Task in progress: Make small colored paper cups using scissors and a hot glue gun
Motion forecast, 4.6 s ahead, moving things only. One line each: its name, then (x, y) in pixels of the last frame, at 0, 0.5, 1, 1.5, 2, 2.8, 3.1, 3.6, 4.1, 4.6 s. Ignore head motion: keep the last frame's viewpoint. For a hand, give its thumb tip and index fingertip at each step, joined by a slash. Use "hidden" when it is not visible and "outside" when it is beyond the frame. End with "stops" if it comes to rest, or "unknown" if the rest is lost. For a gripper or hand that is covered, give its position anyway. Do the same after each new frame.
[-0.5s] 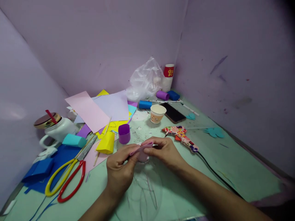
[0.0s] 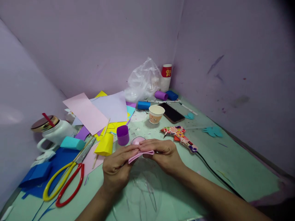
pink paper cup: (140, 151) (141, 146) (137, 150) (138, 157) (138, 153) (140, 155) (142, 155) (133, 161) (134, 163) (138, 165)
scissors with red and yellow handles: (77, 163) (77, 163) (77, 163) (77, 163) (77, 163) (76, 164) (59, 168) (117, 159) (117, 164) (114, 174)
left hand: (135, 157)/(140, 151) (132, 151)/(134, 142) (132, 149)/(136, 145) (138, 157)/(141, 150) (142, 150)/(141, 160) (73, 177)/(77, 165) (63, 172)/(56, 166) (133, 159)/(118, 148) (133, 162)/(117, 151) (127, 162)/(113, 155)
right hand: (144, 154)/(141, 150) (146, 150)/(143, 148) (144, 151)/(140, 141) (140, 152)/(138, 150) (139, 148)/(138, 149) (140, 147)/(142, 151) (141, 146)/(141, 149) (135, 163)/(131, 157) (137, 163)/(132, 160) (138, 159)/(135, 158)

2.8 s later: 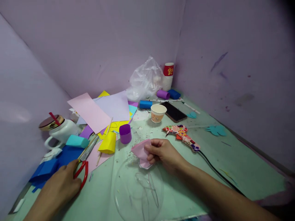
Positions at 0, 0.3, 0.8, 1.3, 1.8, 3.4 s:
pink paper cup: (142, 153) (144, 153) (135, 158) (136, 161) (140, 162) (148, 158)
scissors with red and yellow handles: (81, 161) (66, 164) (120, 156) (119, 162) (117, 171) hidden
left hand: (78, 174)/(82, 163) (69, 169)/(62, 163) (135, 157)/(120, 146) (136, 160)/(120, 149) (130, 159)/(116, 152) unknown
right hand: (142, 146)/(144, 149) (143, 144)/(142, 148) (137, 161)/(133, 155) (139, 160)/(134, 158) (140, 156)/(137, 156) (146, 149)/(144, 150)

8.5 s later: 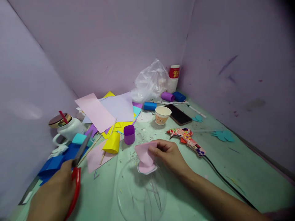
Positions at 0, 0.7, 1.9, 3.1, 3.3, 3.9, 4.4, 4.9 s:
pink paper cup: (146, 157) (141, 152) (140, 164) (144, 176) (144, 166) (145, 160) (147, 159) (145, 163)
scissors with red and yellow handles: (75, 168) (79, 164) stops
left hand: (76, 170)/(78, 167) (138, 166)/(130, 142) (147, 180)/(148, 147) (145, 192)/(153, 170) (145, 178)/(149, 158) (152, 166)/(153, 157) (146, 160)/(151, 152) (141, 157)/(146, 155)
right hand: (148, 148)/(146, 150) (148, 151)/(147, 150) (152, 164)/(145, 156) (142, 206)/(148, 193) (145, 179)/(143, 184) (147, 164)/(147, 141) (148, 156)/(148, 154) (145, 156)/(145, 156)

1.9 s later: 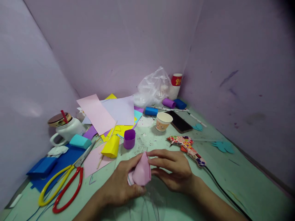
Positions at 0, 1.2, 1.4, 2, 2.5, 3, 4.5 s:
pink paper cup: (141, 171) (144, 185) (144, 173) (146, 168) (148, 167) (146, 170) (145, 167)
left hand: (147, 189)/(148, 153) (145, 202)/(153, 178) (145, 187)/(150, 165) (153, 174)/(154, 165) (147, 167)/(152, 160) (142, 164)/(147, 162) (139, 165)/(140, 154)
right hand: (153, 172)/(147, 164) (141, 218)/(147, 204) (145, 188)/(142, 193) (148, 172)/(150, 148) (149, 163)/(149, 161) (145, 163)/(145, 163) (146, 170)/(141, 160)

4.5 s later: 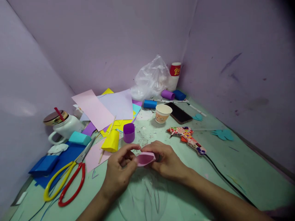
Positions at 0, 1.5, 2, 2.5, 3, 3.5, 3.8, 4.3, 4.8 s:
pink paper cup: (145, 159) (152, 154) (151, 153) (141, 155) (147, 157) (147, 160) (150, 152) (156, 147) (156, 150)
scissors with red and yellow handles: (77, 163) hidden hidden (118, 148) (120, 149) (114, 156) (120, 158) (131, 158) (131, 159)
right hand: (146, 162)/(141, 153) (148, 145)/(148, 150) (145, 148)/(144, 149) unknown

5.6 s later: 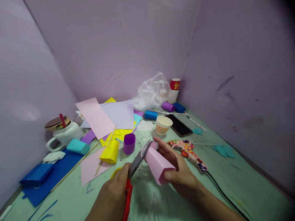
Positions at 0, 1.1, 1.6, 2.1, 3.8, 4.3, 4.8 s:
right hand: (164, 177)/(154, 139) (162, 178)/(149, 141) (161, 181)/(151, 144) (159, 185)/(150, 145) (155, 187)/(149, 141) (157, 188)/(148, 143) (156, 194)/(148, 143)

